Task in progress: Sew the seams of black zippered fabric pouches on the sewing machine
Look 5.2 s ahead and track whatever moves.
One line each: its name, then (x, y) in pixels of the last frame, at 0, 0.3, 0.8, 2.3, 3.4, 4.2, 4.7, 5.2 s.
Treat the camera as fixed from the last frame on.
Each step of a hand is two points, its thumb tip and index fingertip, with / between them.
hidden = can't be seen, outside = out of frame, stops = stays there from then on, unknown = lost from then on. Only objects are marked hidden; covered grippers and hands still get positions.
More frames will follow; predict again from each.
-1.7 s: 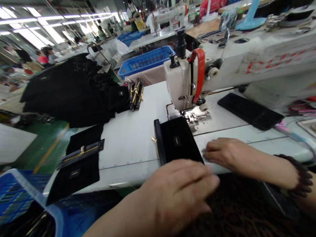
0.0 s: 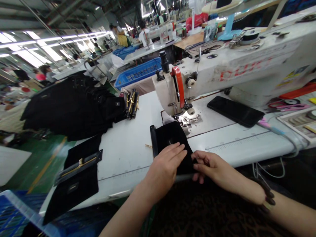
black zippered fabric pouch: (170, 145) (171, 146) (172, 147) (171, 145) (166, 129) (162, 120) (161, 119) (159, 118)
left hand: (175, 159)/(188, 152) (179, 168)/(190, 160) (184, 172)/(192, 164) (182, 172)/(189, 162) (175, 145)/(179, 143) (172, 132)/(175, 129) (171, 130)/(174, 126) (170, 128)/(173, 124)
right hand: (189, 165)/(188, 164) (191, 170)/(195, 168) (194, 169)/(201, 167) (209, 168)/(193, 164) (190, 141)/(188, 146) (186, 129)/(180, 128) (189, 128)/(180, 127) (188, 128)/(180, 127)

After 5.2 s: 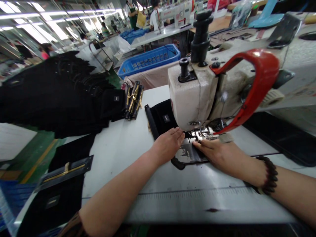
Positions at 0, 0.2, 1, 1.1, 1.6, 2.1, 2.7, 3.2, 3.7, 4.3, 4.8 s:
black zippered fabric pouch: (166, 122) (165, 122) (165, 122) (164, 122) (164, 122) (162, 151) (170, 164) (168, 163) (166, 154) (164, 141) (158, 132)
left hand: (180, 141)/(184, 136) (180, 141)/(183, 135) (180, 139)/(184, 134) (180, 139)/(184, 134) (180, 140)/(184, 134) (192, 183)/(183, 153) (193, 188)/(199, 171) (198, 183)/(203, 168) (194, 171)/(201, 162) (188, 153)/(194, 146) (183, 140)/(190, 136)
right hand: (206, 147)/(194, 143) (206, 147)/(193, 143) (208, 136)/(204, 140) (213, 128)/(212, 136) (215, 124)/(215, 134) (213, 130)/(219, 140) (220, 185)/(208, 169) (218, 178)/(216, 180) (212, 168)/(211, 171) (206, 149)/(202, 152) (197, 142)/(195, 134)

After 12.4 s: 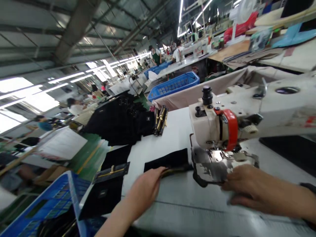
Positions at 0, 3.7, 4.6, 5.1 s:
black zippered fabric pouch: (109, 180) outside hidden outside
left hand: (153, 178)/(164, 168) outside (212, 236)/(206, 216) (205, 211)/(195, 216)

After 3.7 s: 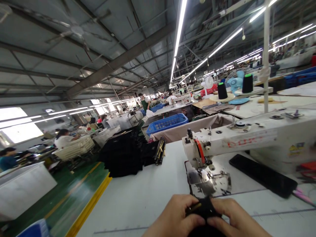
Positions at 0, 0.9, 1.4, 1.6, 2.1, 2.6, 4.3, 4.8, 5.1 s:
black zippered fabric pouch: (203, 217) (203, 227) (201, 227) (201, 226) (195, 221) (194, 211) (194, 187) (192, 183) (192, 183)
left hand: (205, 224)/(206, 215) (199, 200)/(198, 201) (196, 194)/(192, 204) (196, 193)/(192, 204) (188, 188)/(184, 198) (194, 183)/(192, 189) (196, 172)/(196, 171) (196, 168)/(197, 170) (197, 169)/(198, 169)
right hand: (213, 221)/(207, 228) (203, 203)/(211, 217) (203, 201)/(214, 216) (202, 201)/(215, 215) (204, 204)/(213, 214) (207, 197)/(210, 198) unknown

